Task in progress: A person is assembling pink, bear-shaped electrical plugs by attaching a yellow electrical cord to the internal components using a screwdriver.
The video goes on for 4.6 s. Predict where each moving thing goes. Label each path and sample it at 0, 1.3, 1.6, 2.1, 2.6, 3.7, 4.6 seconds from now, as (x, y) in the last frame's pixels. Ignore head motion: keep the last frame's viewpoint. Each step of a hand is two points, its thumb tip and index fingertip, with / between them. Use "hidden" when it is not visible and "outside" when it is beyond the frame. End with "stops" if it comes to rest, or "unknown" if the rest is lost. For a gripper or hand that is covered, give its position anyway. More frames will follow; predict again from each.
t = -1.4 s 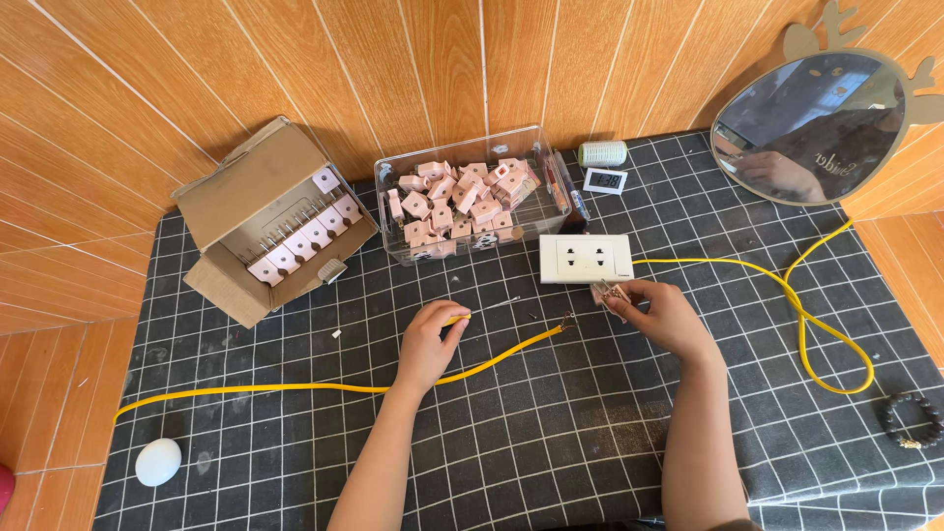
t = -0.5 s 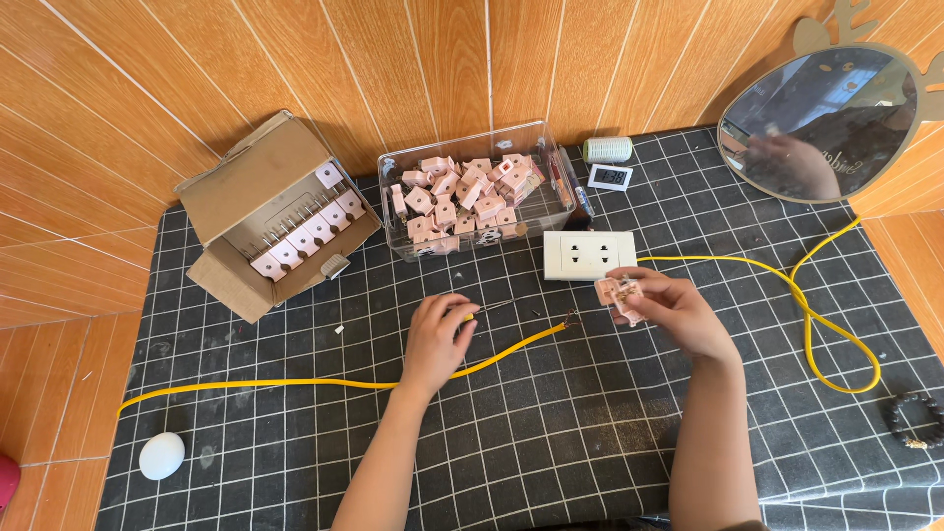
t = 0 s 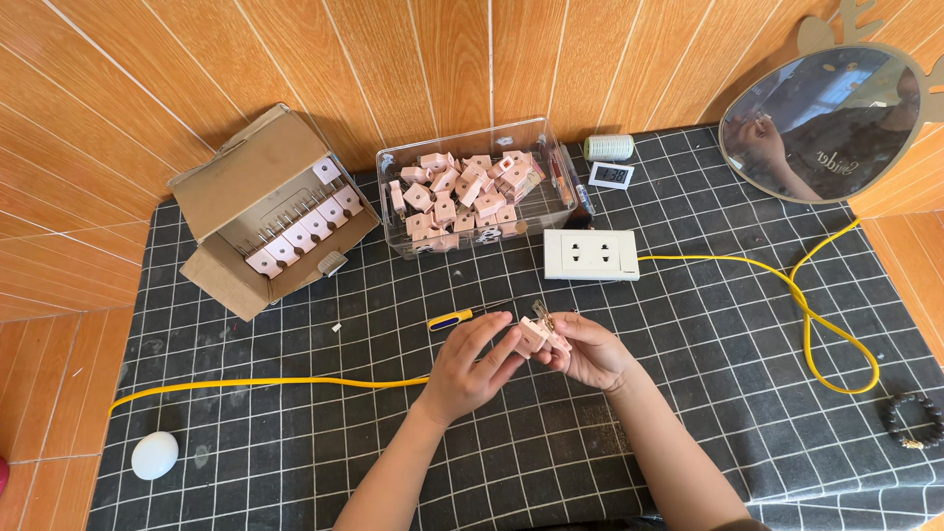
pink bear-shaped plug: (540, 335) (515, 332) (513, 330) (532, 310) (597, 276) (550, 299) (514, 319)
left hand: (520, 356)/(529, 334) (521, 353)/(517, 326) (519, 350)/(518, 323) (511, 345)/(506, 320) (513, 341)/(536, 321) (497, 326)/(507, 315) (510, 332)/(501, 346)
right hand: (553, 321)/(535, 332) (529, 305)/(511, 327) (527, 317)/(504, 322) (523, 322)/(515, 313) (596, 278)/(582, 272) (546, 308)/(539, 295) (503, 342)/(505, 313)

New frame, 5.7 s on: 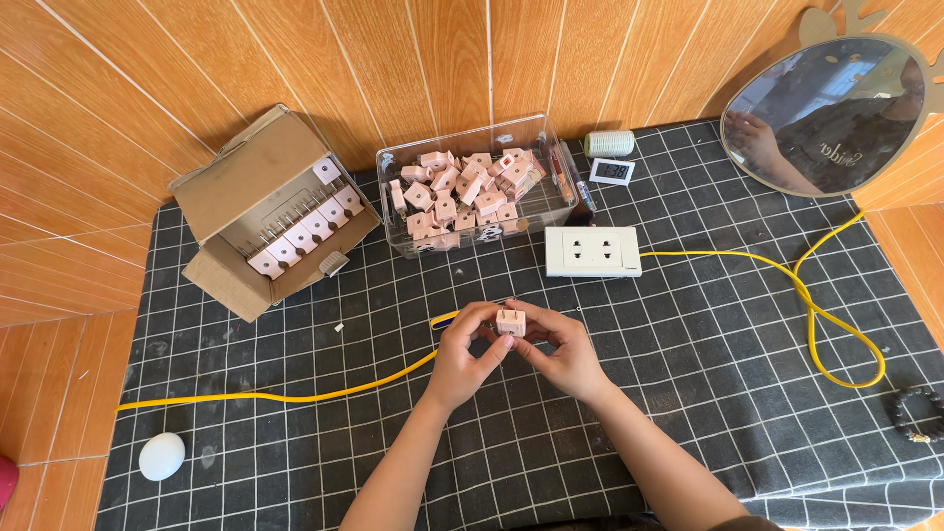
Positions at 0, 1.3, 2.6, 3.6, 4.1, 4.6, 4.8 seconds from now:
pink bear-shaped plug: (510, 322) (482, 315) (485, 317) (517, 343) (513, 340) (525, 309) (547, 290)
left hand: (513, 335)/(510, 311) (487, 324)/(483, 306) (489, 326)/(483, 307) (519, 352)/(521, 330) (514, 348)/(516, 325) (464, 312)/(463, 294) (442, 323)/(440, 298)
right hand: (508, 342)/(507, 298) (511, 364)/(521, 317) (546, 317)/(547, 316) (521, 336)/(518, 340) (521, 332)/(509, 334) (527, 321)/(520, 308) (549, 300)/(545, 294)

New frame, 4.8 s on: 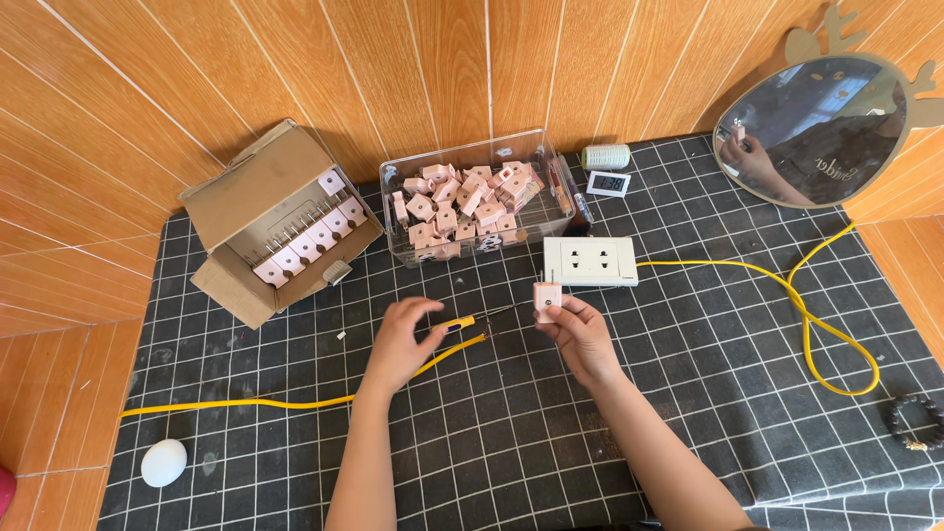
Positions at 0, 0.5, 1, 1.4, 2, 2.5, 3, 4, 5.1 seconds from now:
pink bear-shaped plug: (547, 299) (568, 287) (562, 289) (555, 295) stops
yellow-handled screwdriver: (463, 322) (446, 302) (463, 320) (474, 325) (475, 325) (477, 318) (480, 320) stops
left hand: (444, 331)/(442, 307) (425, 317)/(436, 296) (472, 337)/(470, 318) (488, 340)/(486, 328) (485, 335)/(484, 331) (485, 332)/(494, 323) stops
right hand: (550, 309)/(545, 303) (568, 294)/(564, 287) (563, 298)/(560, 289) (554, 306)/(553, 291) (544, 310)/(556, 295) stops

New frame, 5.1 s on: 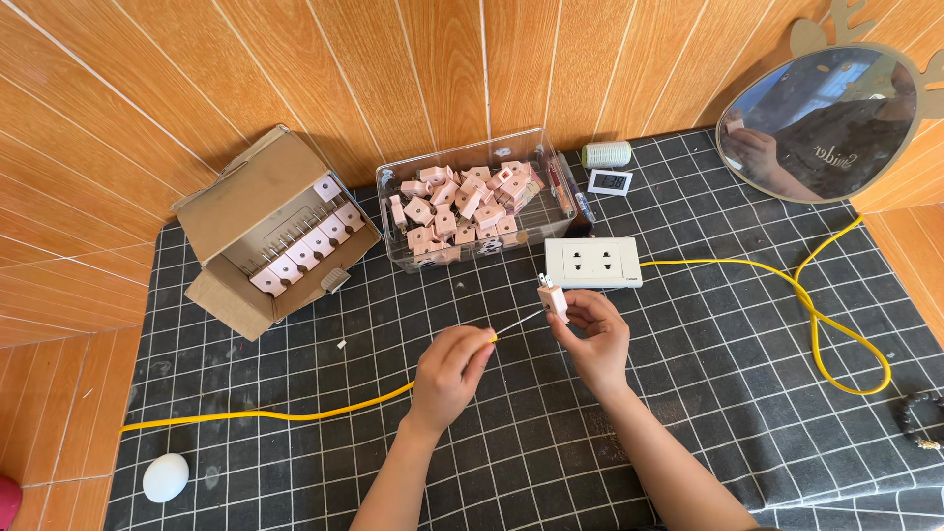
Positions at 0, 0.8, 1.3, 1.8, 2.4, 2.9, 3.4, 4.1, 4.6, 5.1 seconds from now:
pink bear-shaped plug: (553, 301) (555, 301) (552, 301) (567, 302) (566, 305) (564, 309) (569, 290) (512, 364) (302, 228) (300, 207)
yellow-handled screwdriver: (485, 341) (485, 338) (488, 341) (498, 348) (508, 361) (513, 357) (515, 364) (513, 382) stops
left hand: (491, 343)/(496, 330) (489, 345)/(499, 331) (489, 349)/(504, 340) (498, 353)/(513, 346) (509, 358)/(532, 350) (516, 366)/(524, 340) (521, 375)/(523, 343) (505, 375)/(502, 359) (306, 228)/(292, 217) (296, 207)/(289, 199)
right hand: (546, 316)/(560, 300) (547, 317)/(562, 299) (547, 315)/(560, 299) (563, 321)/(570, 299) (563, 324)/(572, 307) (559, 323)/(566, 311) (563, 306)/(571, 281) (527, 385)/(510, 339) (525, 336)/(520, 325) (510, 354)/(502, 351)

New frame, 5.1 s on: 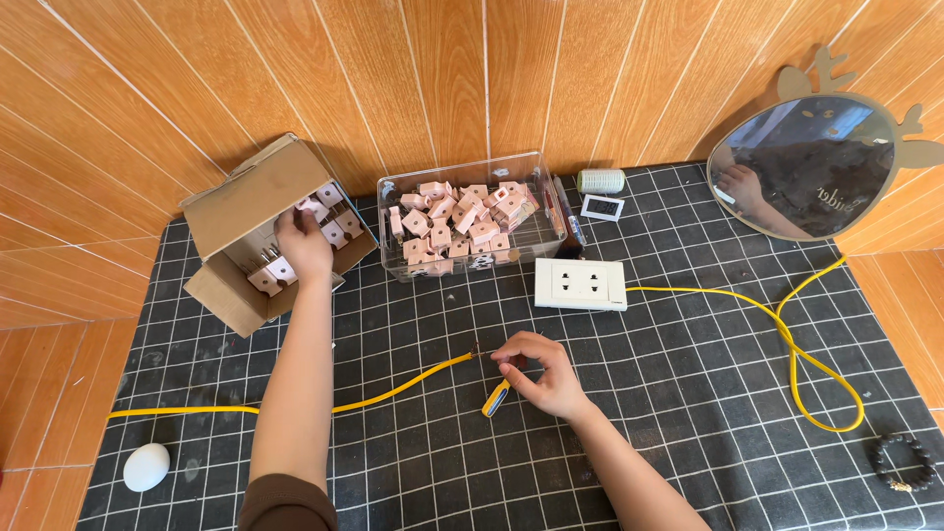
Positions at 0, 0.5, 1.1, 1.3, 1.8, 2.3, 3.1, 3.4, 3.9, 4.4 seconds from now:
pink bear-shaped plug: hidden hidden hidden hidden (514, 200) (514, 200) (514, 200) (523, 197) (546, 224) (541, 319)
left hand: (305, 209)/(299, 202) (320, 232)/(329, 217) (320, 224)/(304, 216) (300, 217)/(284, 223) (309, 211)/(298, 211) (304, 216)/(287, 210) (474, 230)/(483, 227) (514, 218)/(518, 214) (553, 247)/(541, 202) (535, 361)/(532, 319)
right hand: (500, 364)/(492, 361) (501, 362)/(491, 361) (500, 365)/(491, 362) (501, 364)/(491, 362) (499, 364)/(491, 362) (496, 364)/(489, 363) (499, 361)/(495, 360) (498, 362)/(495, 362) (544, 318)/(535, 304) (549, 320)/(540, 299)

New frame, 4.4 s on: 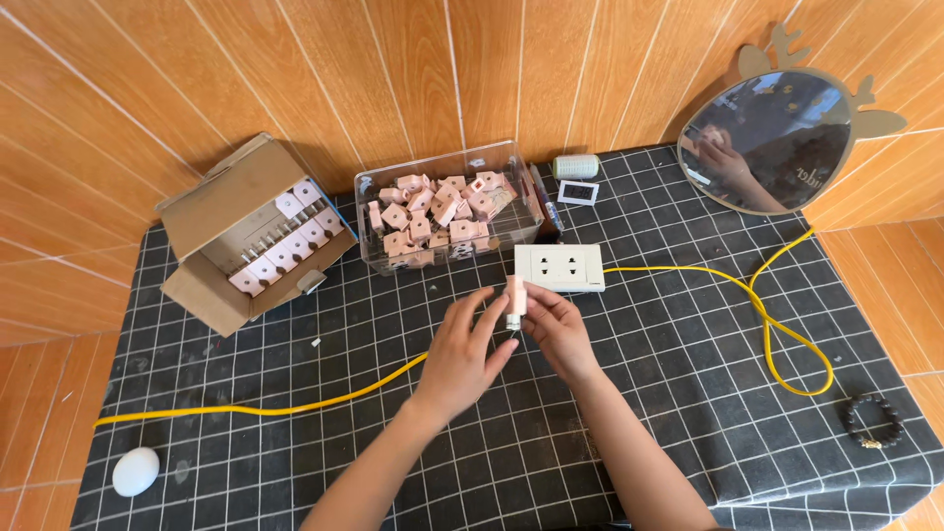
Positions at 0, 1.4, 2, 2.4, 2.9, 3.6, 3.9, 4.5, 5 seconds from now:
pink bear-shaped plug: (516, 298) (538, 286) (529, 296) (533, 294) (525, 294) (553, 294) (570, 284) (532, 295) (519, 297)
white power strip with yellow lead: (559, 267) (559, 267) (559, 267) (559, 267) (559, 267) (570, 259) (584, 252) stops
left hand: (511, 339)/(506, 298) (462, 333)/(459, 306) (459, 344)/(460, 325) (456, 337)/(459, 323) stops
right hand: (526, 301)/(517, 281) (556, 289)/(531, 274) (538, 304)/(520, 284) (536, 299)/(524, 283) (544, 292)/(522, 272) (568, 294)/(560, 275) (583, 283)/(574, 267) (552, 287)/(526, 281) (538, 297)/(511, 280)

